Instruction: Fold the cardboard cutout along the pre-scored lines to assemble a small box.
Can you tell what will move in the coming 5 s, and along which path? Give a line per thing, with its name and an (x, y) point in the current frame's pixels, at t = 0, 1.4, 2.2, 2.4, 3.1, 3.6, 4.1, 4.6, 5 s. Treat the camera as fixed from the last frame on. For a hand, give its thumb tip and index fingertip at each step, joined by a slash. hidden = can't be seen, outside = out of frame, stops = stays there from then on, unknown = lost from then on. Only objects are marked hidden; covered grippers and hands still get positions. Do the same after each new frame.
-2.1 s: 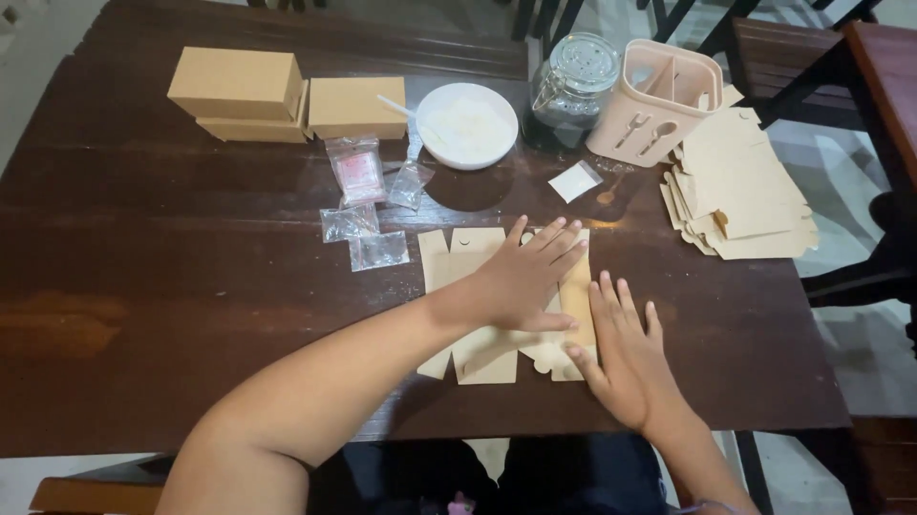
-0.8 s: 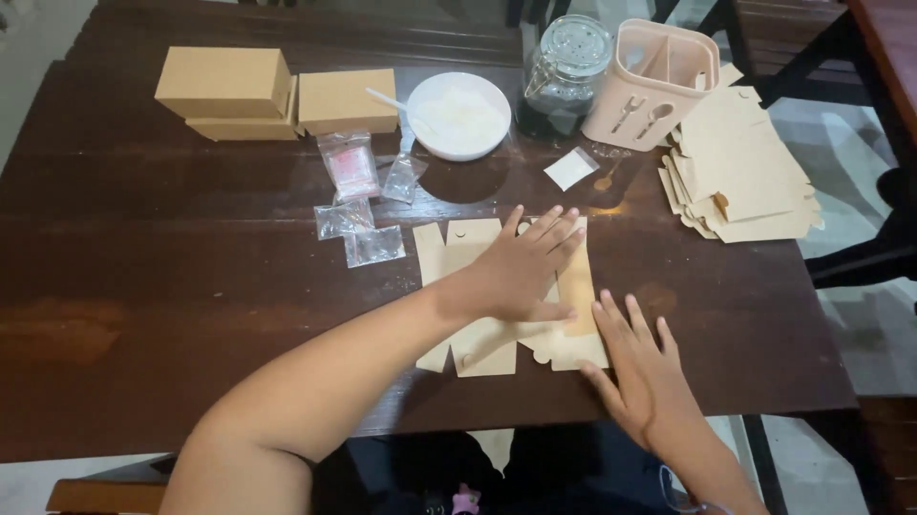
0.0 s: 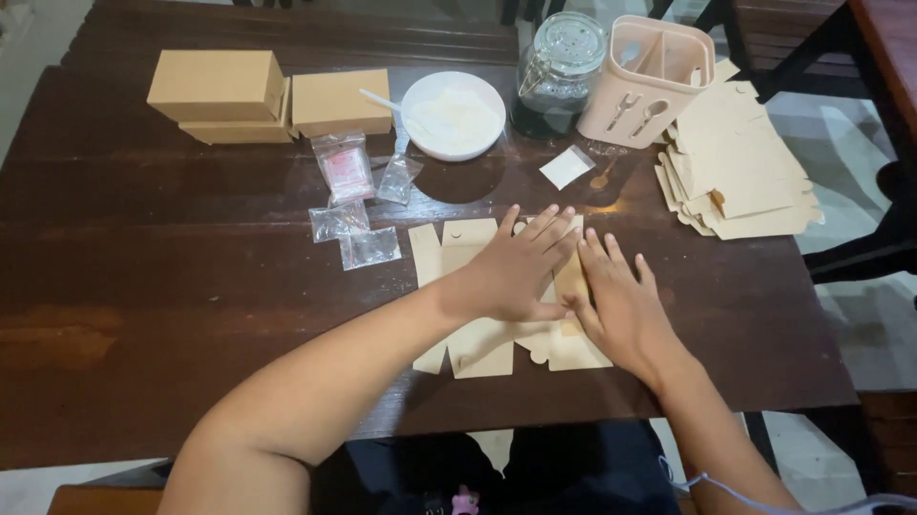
right hand: (566, 287)/(580, 236) (566, 374)/(575, 306) (568, 305)/(575, 249) (567, 305)/(576, 244) (564, 347)/(589, 281) (556, 308)/(585, 249) (561, 370)/(594, 296) (555, 330)/(586, 262) (557, 333)/(586, 261)

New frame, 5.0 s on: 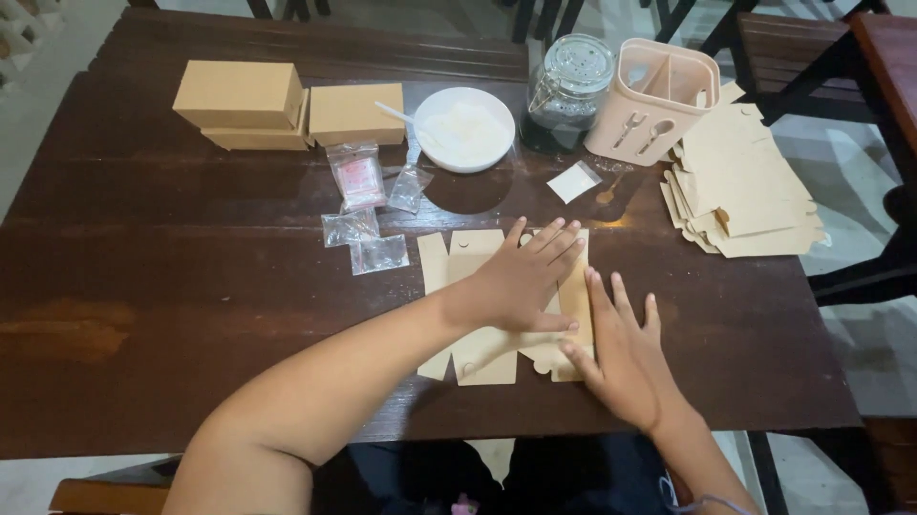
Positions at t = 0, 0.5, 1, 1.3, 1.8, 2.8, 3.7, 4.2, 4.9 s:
right hand: (560, 342)/(592, 272) (569, 400)/(600, 327) (558, 360)/(594, 297) (555, 339)/(591, 280) (561, 338)/(591, 274) (577, 329)/(589, 282) (591, 379)/(594, 322) (584, 316)/(587, 271) (594, 378)/(594, 321)

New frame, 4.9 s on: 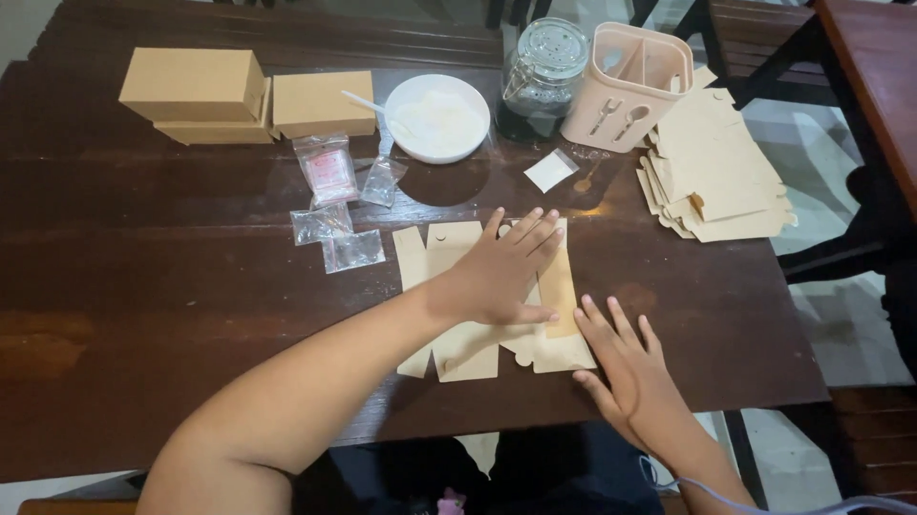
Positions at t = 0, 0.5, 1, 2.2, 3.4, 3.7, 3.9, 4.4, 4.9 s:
flat cardboard box cutout: (487, 298) (489, 297) (488, 298) (488, 298) (486, 297) (487, 298) (488, 297) (490, 296) (471, 260)
left hand: (559, 318)/(563, 233) (560, 318)/(566, 236) (559, 319)/(567, 236) (560, 319)/(565, 235) (556, 320)/(563, 238) (558, 316)/(564, 234) (558, 318)/(565, 237) (561, 317)/(568, 233) (547, 289)/(549, 240)
right hand: (576, 370)/(575, 313) (570, 340)/(571, 289) (570, 299)/(563, 256) (578, 361)/(574, 312) (575, 352)/(570, 304) (583, 350)/(570, 308) (580, 325)/(565, 288) (569, 291)/(562, 250) (556, 344)/(561, 284)

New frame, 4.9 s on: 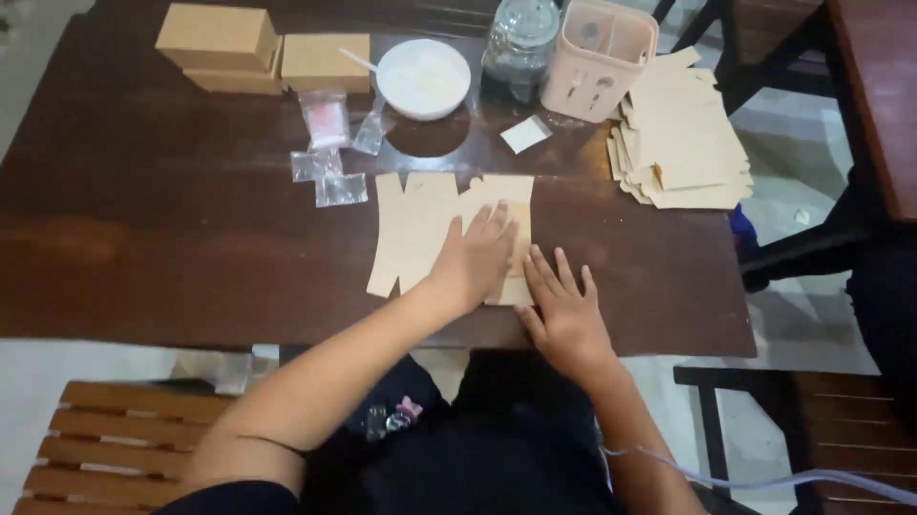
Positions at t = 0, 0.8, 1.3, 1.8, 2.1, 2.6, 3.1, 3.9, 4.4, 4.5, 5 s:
flat cardboard box cutout: (451, 237) (468, 257) (463, 274) (463, 275) (463, 272) (449, 258) stops
left hand: (513, 264)/(516, 224) (535, 291)/(528, 243) (531, 308)/(533, 270) (546, 306)/(536, 271) (545, 289)/(535, 255) (521, 326)/(518, 301) (521, 353)/(513, 311) (534, 336)/(518, 294) (538, 301)/(525, 266) (538, 297)/(526, 267) (532, 367)/(525, 319)
right hand: (516, 307)/(524, 259) (530, 286)/(538, 246) (549, 272)/(553, 243) (550, 285)/(550, 257) (556, 283)/(552, 259) (548, 283)/(560, 255) (523, 263)/(526, 243) (522, 248)/(535, 220) stops

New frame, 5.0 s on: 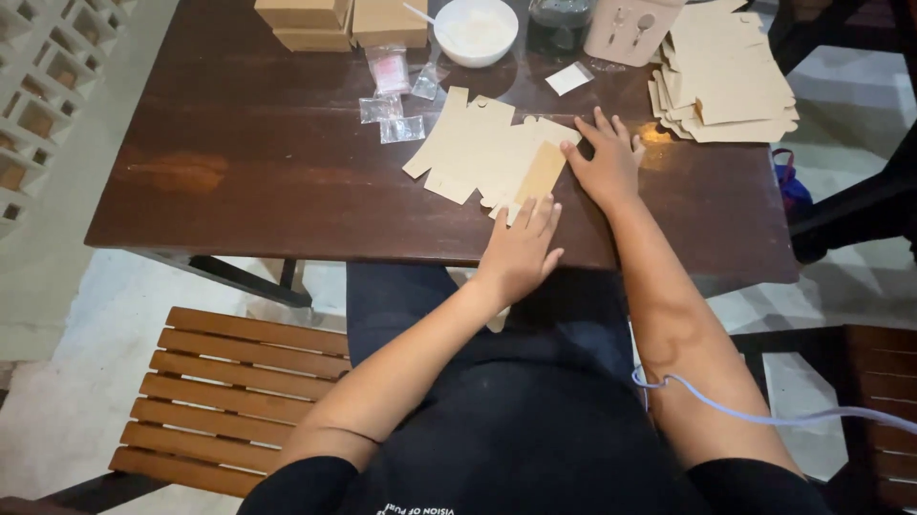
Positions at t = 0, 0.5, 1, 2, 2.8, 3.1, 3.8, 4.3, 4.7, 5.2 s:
left hand: (561, 251)/(558, 208) (594, 245)/(569, 191) (596, 222)/(575, 177) (610, 258)/(573, 198) (600, 241)/(568, 195) (590, 272)/(556, 214) (593, 248)/(563, 193) (602, 229)/(573, 180) (577, 272)/(547, 214) (582, 266)/(554, 203)

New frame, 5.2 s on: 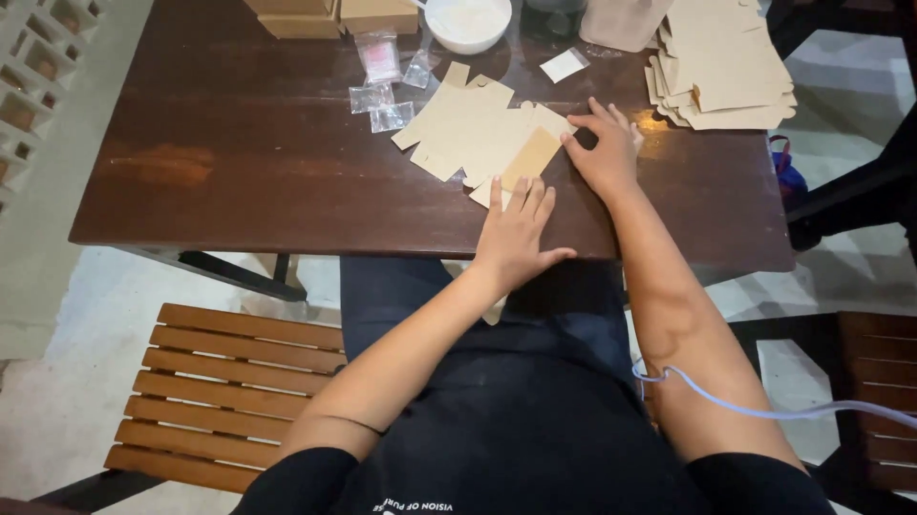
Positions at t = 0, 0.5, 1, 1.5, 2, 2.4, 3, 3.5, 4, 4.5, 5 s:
left hand: (578, 256)/(550, 193) (593, 230)/(564, 168) (582, 232)/(556, 177) (558, 266)/(540, 204) (580, 224)/(557, 170) (573, 215)/(556, 168) (543, 234)/(523, 193) (553, 211)/(537, 174) (554, 200)/(542, 166) (542, 234)/(523, 190) (559, 205)/(538, 168)
right hand: (562, 137)/(566, 119) (563, 138)/(567, 120) (562, 135)/(567, 118) (605, 128)/(601, 116) (620, 119)/(618, 113) (608, 133)/(600, 120) (558, 148)/(564, 139) stops

